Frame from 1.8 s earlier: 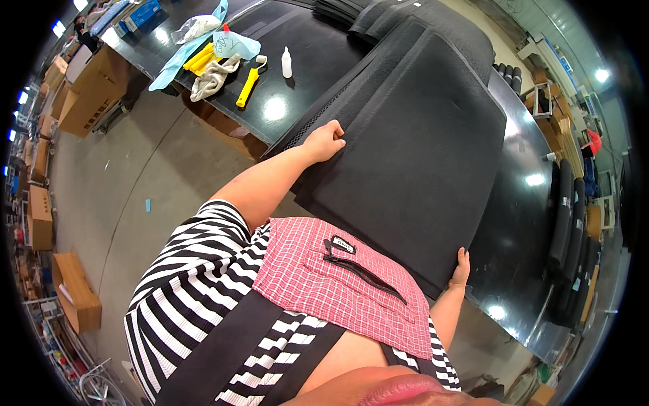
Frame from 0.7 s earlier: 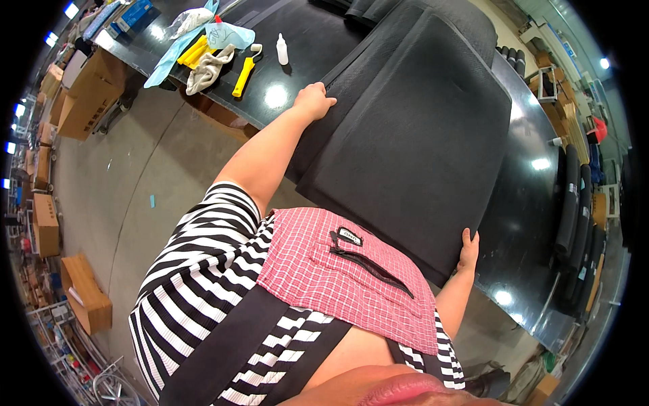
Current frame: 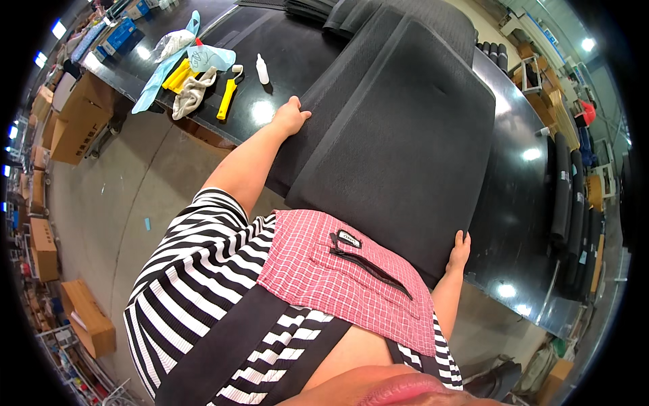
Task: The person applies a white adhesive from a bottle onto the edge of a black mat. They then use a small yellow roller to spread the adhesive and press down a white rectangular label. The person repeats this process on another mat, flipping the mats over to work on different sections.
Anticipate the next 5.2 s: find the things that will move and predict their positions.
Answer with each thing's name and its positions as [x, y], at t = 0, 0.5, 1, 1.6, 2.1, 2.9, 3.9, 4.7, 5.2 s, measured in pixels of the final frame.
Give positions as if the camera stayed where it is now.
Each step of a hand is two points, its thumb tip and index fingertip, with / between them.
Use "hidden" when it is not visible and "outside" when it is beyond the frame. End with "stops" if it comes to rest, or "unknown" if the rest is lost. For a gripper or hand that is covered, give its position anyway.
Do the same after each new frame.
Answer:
stack of black mats: [391, 137] [393, 134] [396, 137] [385, 133] [400, 118] stops
white glue bottle: [263, 71] [263, 71] [263, 71] [263, 71] [273, 72] [342, 113] [362, 58] [371, 71] [372, 73]
right hand: [460, 229]/[462, 226] [460, 230]/[467, 229] [421, 202]/[443, 188] [424, 202]/[444, 188] [330, 160]/[342, 145] [355, 107]/[345, 107] [353, 54]/[366, 58] [361, 65]/[365, 70] [362, 67]/[366, 72]

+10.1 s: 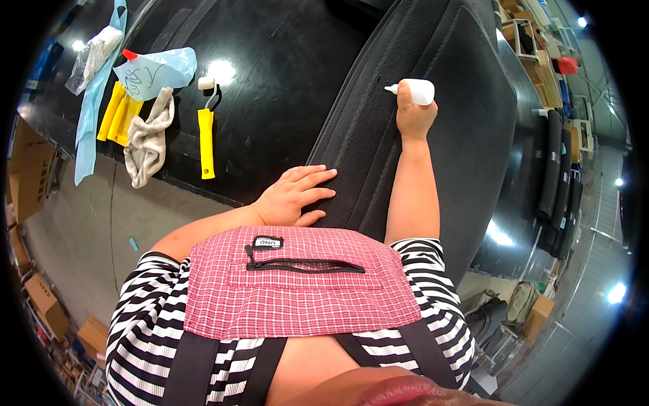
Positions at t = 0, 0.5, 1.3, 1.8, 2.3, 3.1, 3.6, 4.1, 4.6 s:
white glue bottle: [415, 91] [410, 96] [416, 95] [413, 80] [413, 84] [413, 85] [449, 114] [446, 110] [444, 110]
right hand: [401, 83]/[403, 86] [396, 89]/[399, 91] [403, 85]/[402, 87] [401, 72]/[403, 76] [400, 76]/[402, 80] [401, 77]/[404, 81] [446, 104]/[442, 104] [440, 100]/[437, 101] [437, 101]/[435, 103]

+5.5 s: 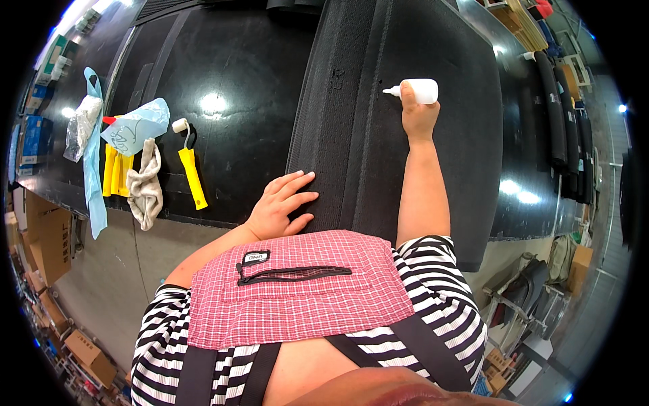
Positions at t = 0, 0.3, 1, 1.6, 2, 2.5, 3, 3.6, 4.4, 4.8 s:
white glue bottle: [416, 91] [420, 85] [416, 93] [413, 93] [422, 88] [418, 78] [414, 86] [412, 87] [444, 106] [285, 135]
right hand: [404, 84]/[404, 86] [408, 76]/[408, 79] [403, 87]/[405, 89] [400, 87]/[402, 90] [408, 80]/[408, 82] [405, 72]/[407, 76] [401, 80]/[403, 83] [400, 81]/[401, 85] [446, 96]/[430, 98] [320, 109]/[297, 138]

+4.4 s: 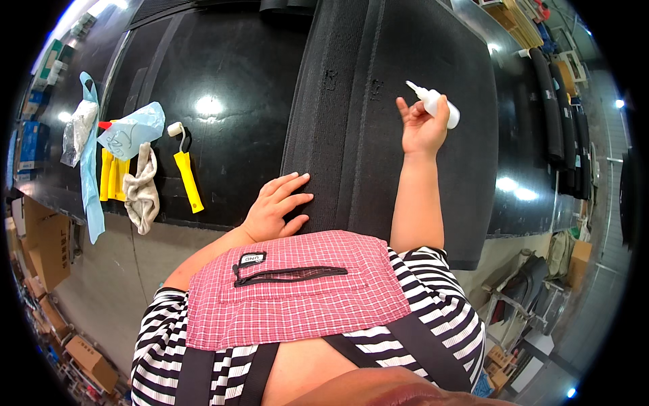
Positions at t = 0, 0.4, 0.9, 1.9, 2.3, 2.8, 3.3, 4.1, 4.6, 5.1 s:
white glue bottle: [437, 106] [278, 136] [217, 149] stops
small yellow-handled roller: [185, 173] [185, 173] [185, 173] [185, 173] [185, 173] [184, 171] [162, 177] [355, 230] [392, 168] [349, 71]
white rectangular label: hidden hidden hidden hidden hidden hidden [94, 175] [321, 222] [357, 182] [334, 95]
white rectangular label: hidden hidden hidden hidden hidden hidden hidden hidden [320, 196] [322, 135]
left hand: [304, 218]/[311, 198] [311, 212]/[316, 192] [214, 238]/[217, 235] [88, 130]/[87, 127] [87, 129]/[87, 129] [85, 136]/[87, 138] [95, 187]/[93, 182] [321, 232]/[317, 223] [340, 201]/[340, 191] [322, 132]/[328, 133]
right hand: [440, 95]/[424, 97] [313, 110]/[290, 139] [241, 129]/[237, 153] [261, 143]/[240, 168] [263, 155]/[242, 178] [221, 180]/[223, 184] [186, 185]/[191, 161] [334, 219]/[335, 216] [368, 171]/[369, 171] [340, 82]/[346, 81]

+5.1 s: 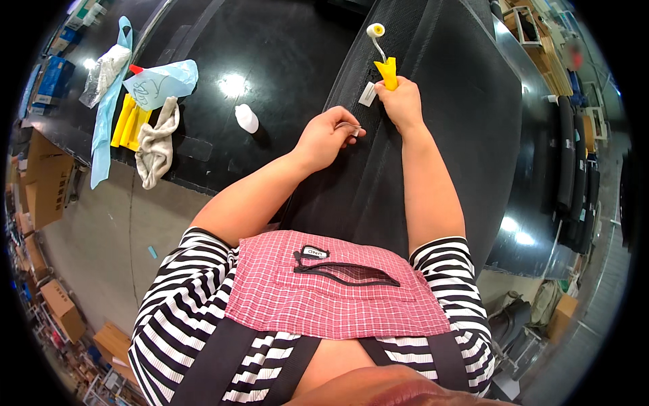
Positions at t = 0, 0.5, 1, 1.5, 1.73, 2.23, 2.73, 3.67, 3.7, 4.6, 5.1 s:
small yellow-handled roller: [388, 74] [391, 61] [392, 61] [401, 56] [439, 71] [443, 127] [451, 133] [418, 85] [418, 84] [412, 77] [452, 116]
white rectangular label: [368, 94] [371, 80] stops
white rectangular label: [351, 129] hidden hidden hidden hidden [397, 118] [417, 133] [410, 104] [409, 103] [408, 97] [412, 97]
left hand: [352, 126]/[357, 128] [356, 112]/[360, 111] [359, 109]/[363, 106] [361, 106]/[364, 105] [363, 102]/[366, 99] [400, 120]/[400, 105] [412, 132]/[409, 120] [397, 129]/[405, 119] [397, 128]/[406, 118] [402, 122]/[405, 108] [391, 142]/[401, 125]
right hand: [377, 83]/[382, 84] [381, 71]/[385, 72] [382, 71]/[385, 72] [386, 65]/[388, 67] [418, 73]/[415, 70] [416, 132]/[417, 125] [428, 137]/[428, 135] [412, 96]/[416, 95] [412, 96]/[416, 95] [410, 89]/[417, 86] [438, 131]/[442, 117]

